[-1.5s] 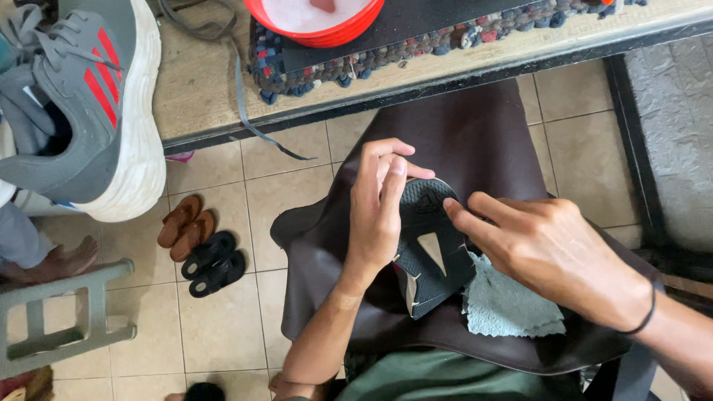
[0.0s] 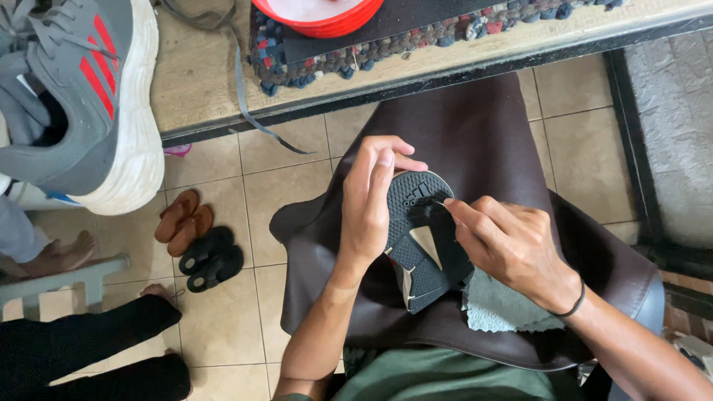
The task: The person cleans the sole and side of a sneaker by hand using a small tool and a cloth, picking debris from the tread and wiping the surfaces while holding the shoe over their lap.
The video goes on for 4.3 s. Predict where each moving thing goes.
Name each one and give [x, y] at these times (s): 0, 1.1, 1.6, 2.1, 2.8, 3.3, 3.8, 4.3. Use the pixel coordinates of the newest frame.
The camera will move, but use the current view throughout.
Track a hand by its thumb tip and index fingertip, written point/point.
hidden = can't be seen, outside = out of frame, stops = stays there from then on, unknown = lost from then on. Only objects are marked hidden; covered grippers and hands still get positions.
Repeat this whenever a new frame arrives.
small metal picking tool: [448, 207] [507, 181] [446, 217] [447, 221] [452, 197] [449, 192] [487, 204] [490, 212]
left hand: [384, 155]/[408, 155] [408, 164]/[421, 178] [368, 156]/[400, 167] [374, 161]/[411, 162] [379, 171]/[417, 161] [382, 168]/[419, 162] [413, 179]/[426, 159] [377, 166]/[409, 183]
right hand: [465, 214]/[451, 211] [500, 186]/[497, 172] [470, 214]/[458, 209] [474, 217]/[462, 207] [469, 203]/[456, 194] [469, 200]/[453, 190] [463, 197]/[456, 186] [474, 208]/[470, 197]

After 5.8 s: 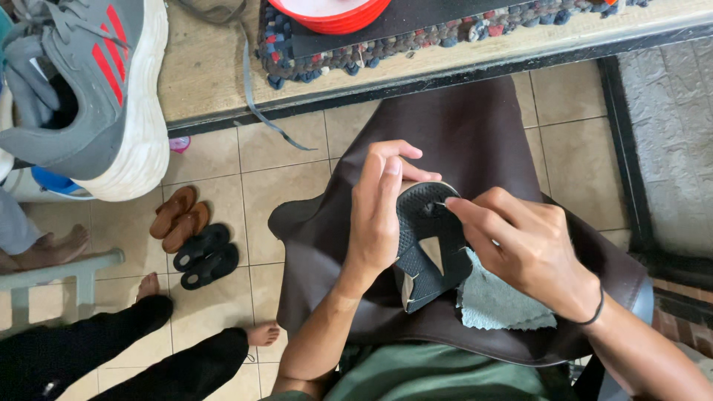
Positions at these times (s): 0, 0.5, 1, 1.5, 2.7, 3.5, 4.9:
sneaker with black tread sole: [430, 245] [429, 243] [439, 235] [442, 235] [446, 233] stops
small metal picking tool: [446, 205] [449, 205] [494, 209] [456, 200] [517, 209] [510, 218] [479, 204]
left hand: [390, 164]/[417, 159] [388, 161]/[420, 155] [404, 148]/[438, 149] [407, 147]/[442, 149] [410, 147]/[443, 153] [409, 157]/[432, 170] [420, 145]/[446, 144]
right hand: [474, 202]/[460, 197] [470, 207]/[453, 201] [485, 207]/[478, 195] [475, 211]/[462, 200] [498, 212]/[487, 202] [496, 213]/[493, 203] [517, 212]/[470, 202]

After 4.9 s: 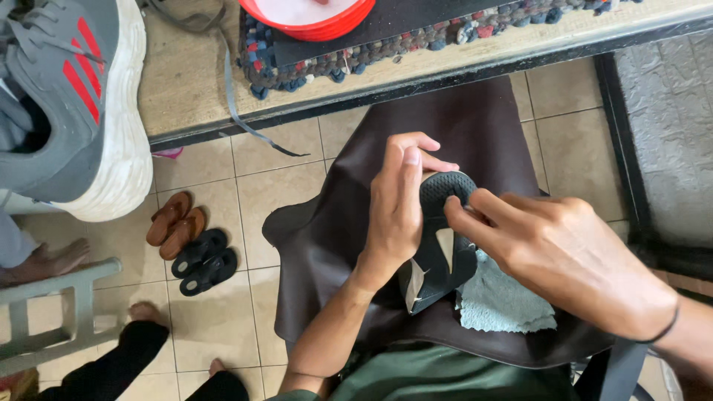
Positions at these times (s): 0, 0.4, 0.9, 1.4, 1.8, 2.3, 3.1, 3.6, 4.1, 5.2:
sneaker with black tread sole: [440, 239] [439, 241] [443, 240] [442, 240] [441, 243] [438, 242] [433, 241] [424, 240] [424, 241] [432, 242]
small metal picking tool: [472, 211] [521, 163] [511, 207] [482, 217] [515, 192] [534, 153] [486, 234] [446, 203] [455, 210] [466, 205]
left hand: [408, 154]/[436, 150] [438, 172]/[449, 158] [418, 162]/[435, 175] [401, 158]/[426, 173] [426, 167]/[440, 152] [407, 160]/[425, 172] [378, 161]/[414, 154] [361, 164]/[396, 153] [361, 163]/[396, 151] [378, 168]/[414, 161]
right hand: [512, 218]/[463, 209] [500, 175]/[487, 161] [494, 202]/[489, 191] [502, 220]/[460, 209] [492, 193]/[485, 179] [539, 161]/[543, 154] [499, 241]/[482, 222] [466, 216]/[453, 204] [472, 219]/[462, 212] [472, 206]/[459, 200]

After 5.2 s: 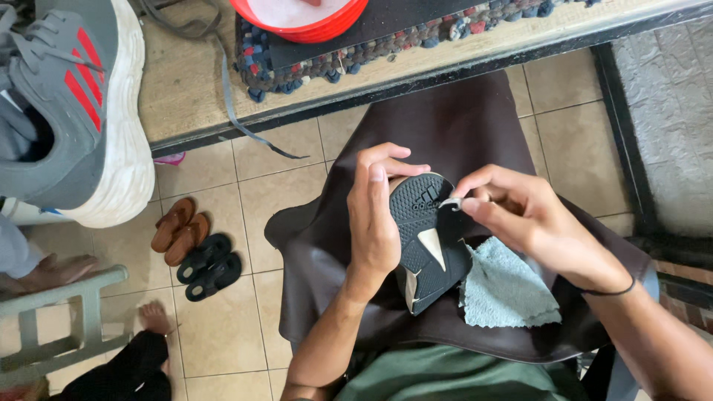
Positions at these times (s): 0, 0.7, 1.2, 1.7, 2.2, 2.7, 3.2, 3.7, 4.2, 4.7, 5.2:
sneaker with black tread sole: [429, 241] [432, 241] [409, 253] [419, 254] [449, 260] [442, 254] [404, 249] [400, 237] [409, 233] [416, 261] [446, 271]
small metal picking tool: [462, 203] [548, 179] hidden hidden hidden hidden hidden hidden hidden hidden hidden
light blue cloth: [507, 288] [507, 288] [538, 284] [514, 149] [467, 174] [510, 112] [460, 291] [457, 294] [441, 282] [463, 233] [510, 178]
left hand: [373, 169]/[409, 161] [410, 177]/[427, 183] [343, 195]/[398, 157] [355, 189]/[397, 141] [409, 206]/[454, 141] [425, 191]/[455, 135] [336, 186]/[404, 123] [323, 169]/[397, 134] [359, 175]/[403, 135] [379, 216]/[423, 146] [423, 217]/[471, 169]
right hand: [468, 204]/[455, 198] [545, 193]/[534, 189] [543, 279]/[534, 266] [512, 181]/[512, 148] [485, 175]/[486, 153] [518, 111]/[525, 90] [481, 285]/[461, 264] [466, 283]/[445, 268] [452, 311]/[433, 295] [479, 222]/[465, 193] [508, 160]/[501, 138]

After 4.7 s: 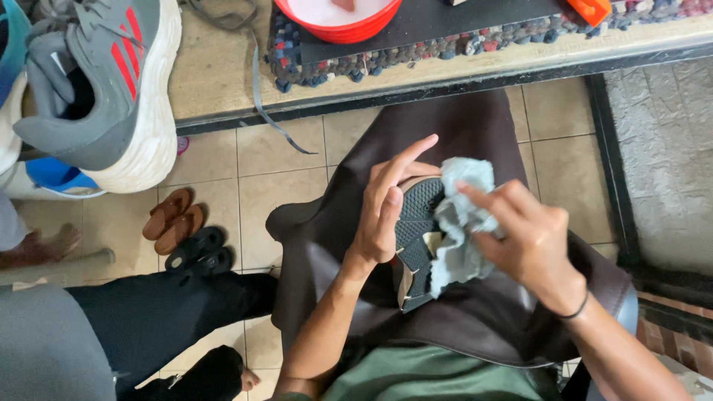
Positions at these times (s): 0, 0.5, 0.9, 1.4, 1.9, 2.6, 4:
sneaker with black tread sole: [420, 239] [446, 250] [433, 225] [366, 205] [354, 197] [364, 195] [414, 236]
light blue cloth: [462, 223] [517, 168] [552, 216] [523, 225] [535, 309] [505, 271] [476, 293]
left hand: [391, 192]/[435, 136] [431, 197]/[476, 161] [424, 184]/[436, 145] [290, 142]/[320, 79] [282, 133]/[309, 65] [285, 145]/[309, 70] [388, 189]/[402, 150]
right hand: [477, 217]/[467, 189] [510, 155]/[506, 134] [586, 195]/[588, 202] [487, 258]/[493, 239] [541, 285]/[537, 282] [498, 267]/[500, 262] [478, 233]/[464, 224]

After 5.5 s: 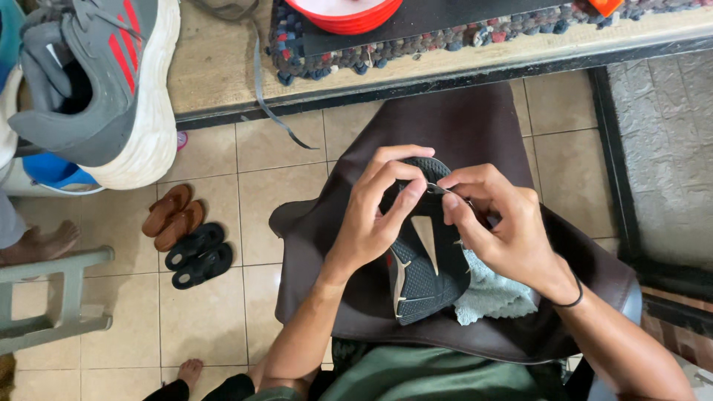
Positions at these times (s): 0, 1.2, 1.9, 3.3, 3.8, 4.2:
small metal picking tool: [455, 195] [469, 229] [471, 223] [496, 224] [499, 182] [451, 213]
left hand: [423, 188]/[428, 186] [374, 177]/[402, 166] [390, 181]/[416, 167] [381, 190]/[419, 170] [412, 194]/[419, 207] [372, 193]/[420, 169]
right hand: [452, 198]/[445, 185] [460, 224]/[455, 216] [500, 219]/[469, 214] [502, 219]/[474, 219] [489, 192]/[492, 178] [474, 223]/[461, 216]

